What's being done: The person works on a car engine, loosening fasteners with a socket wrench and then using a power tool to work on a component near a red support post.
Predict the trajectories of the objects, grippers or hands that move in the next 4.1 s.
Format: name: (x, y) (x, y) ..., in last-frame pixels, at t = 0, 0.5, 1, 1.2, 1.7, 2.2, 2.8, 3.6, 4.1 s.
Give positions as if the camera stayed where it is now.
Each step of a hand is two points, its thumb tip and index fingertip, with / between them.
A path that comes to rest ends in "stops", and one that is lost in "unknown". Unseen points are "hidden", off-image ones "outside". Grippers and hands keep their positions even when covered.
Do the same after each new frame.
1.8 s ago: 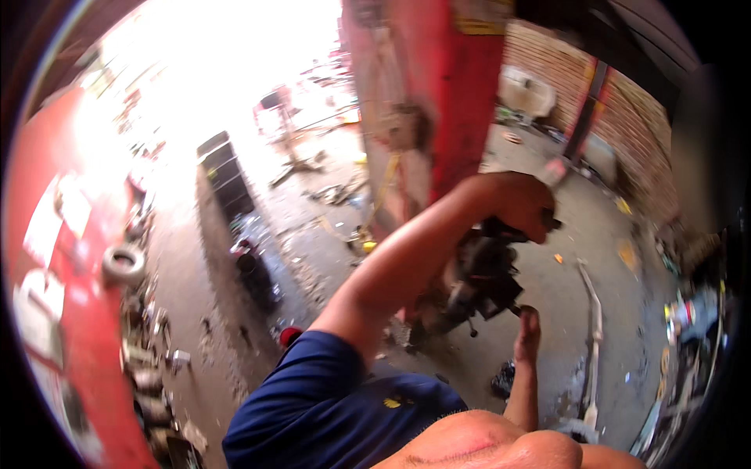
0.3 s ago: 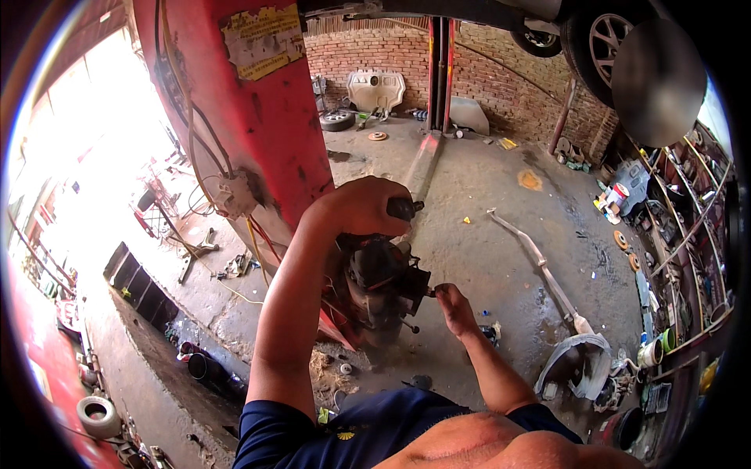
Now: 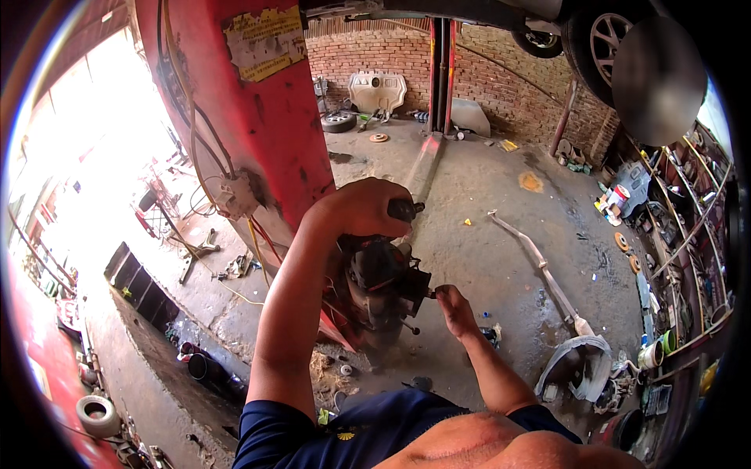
cordless impact wrench: (393, 213) (394, 213) (395, 212) (393, 212) (395, 217) (276, 326) (207, 355) (220, 298) (210, 333)
left hand: (404, 234)/(404, 209) (405, 234)/(406, 209) (404, 233)/(406, 210) (403, 233)/(405, 211) (407, 237)/(402, 209) (288, 341)/(269, 311) (209, 358)/(197, 347) (224, 301)/(215, 281) (204, 321)/(197, 319)
right hand: (438, 292)/(438, 292) (438, 293)/(438, 291) (438, 292)/(439, 291) (437, 293)/(437, 292) (435, 302)/(443, 281) (306, 361)/(297, 321) (242, 292)/(237, 266) (236, 326)/(231, 299) (229, 361)/(216, 330)

